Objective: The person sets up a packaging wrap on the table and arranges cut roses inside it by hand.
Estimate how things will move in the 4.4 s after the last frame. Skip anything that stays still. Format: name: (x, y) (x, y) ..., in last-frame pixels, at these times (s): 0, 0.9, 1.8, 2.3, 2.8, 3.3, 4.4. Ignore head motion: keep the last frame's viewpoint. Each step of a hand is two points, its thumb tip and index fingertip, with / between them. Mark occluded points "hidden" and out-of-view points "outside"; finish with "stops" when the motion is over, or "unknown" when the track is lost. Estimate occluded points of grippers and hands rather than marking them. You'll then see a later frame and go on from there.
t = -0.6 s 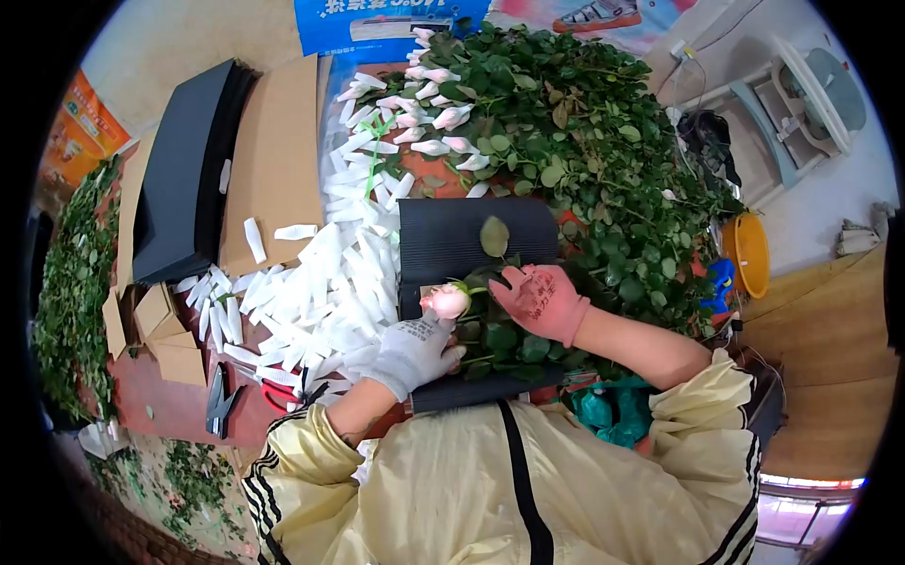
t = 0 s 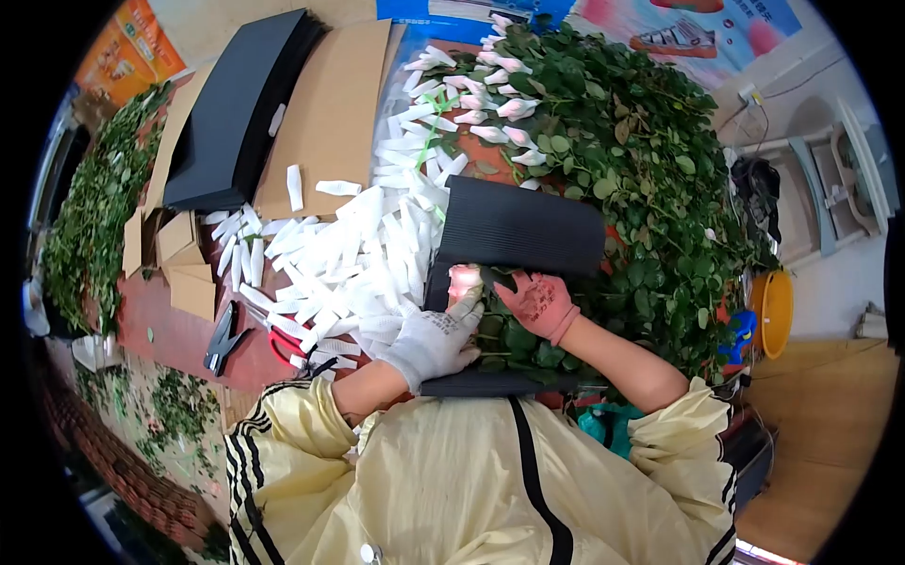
pink rose with leafy stem: (465, 282) (466, 281) (438, 291) (448, 293) (447, 293) (450, 293) (455, 289)
black corrugated wrapping sheet: (516, 257) (516, 257) (516, 257) (516, 257) (516, 257) (516, 257) (492, 257)
left hand: (475, 350)/(476, 306) (473, 354)/(478, 312) (418, 296)/(422, 270) (435, 339)/(444, 320) (432, 331)/(443, 316) (434, 300)/(445, 288) (395, 253)/(382, 226)
right hand: (503, 294)/(492, 276) (500, 305)/(490, 292) (525, 347)/(523, 311) (477, 323)/(483, 307) (473, 309)/(473, 298) (473, 332)/(478, 320) (570, 219)/(572, 203)

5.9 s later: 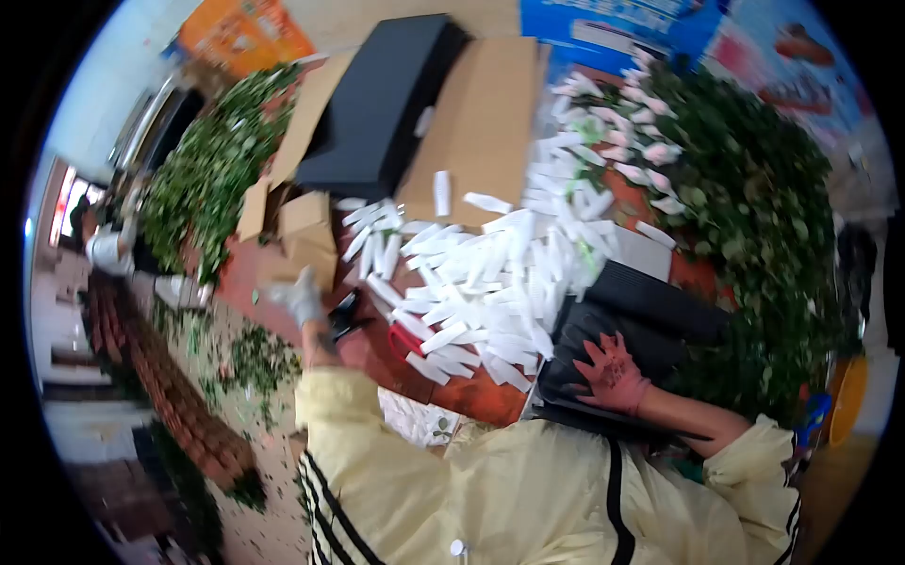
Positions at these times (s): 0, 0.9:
black corrugated wrapping sheet: (622, 346) (636, 358)
small brown cardboard piece: (314, 266) (650, 362)
left hand: (315, 265)/(274, 278) (583, 435)/(602, 405)
right hand: (575, 397)/(578, 363) (687, 380)/(676, 354)

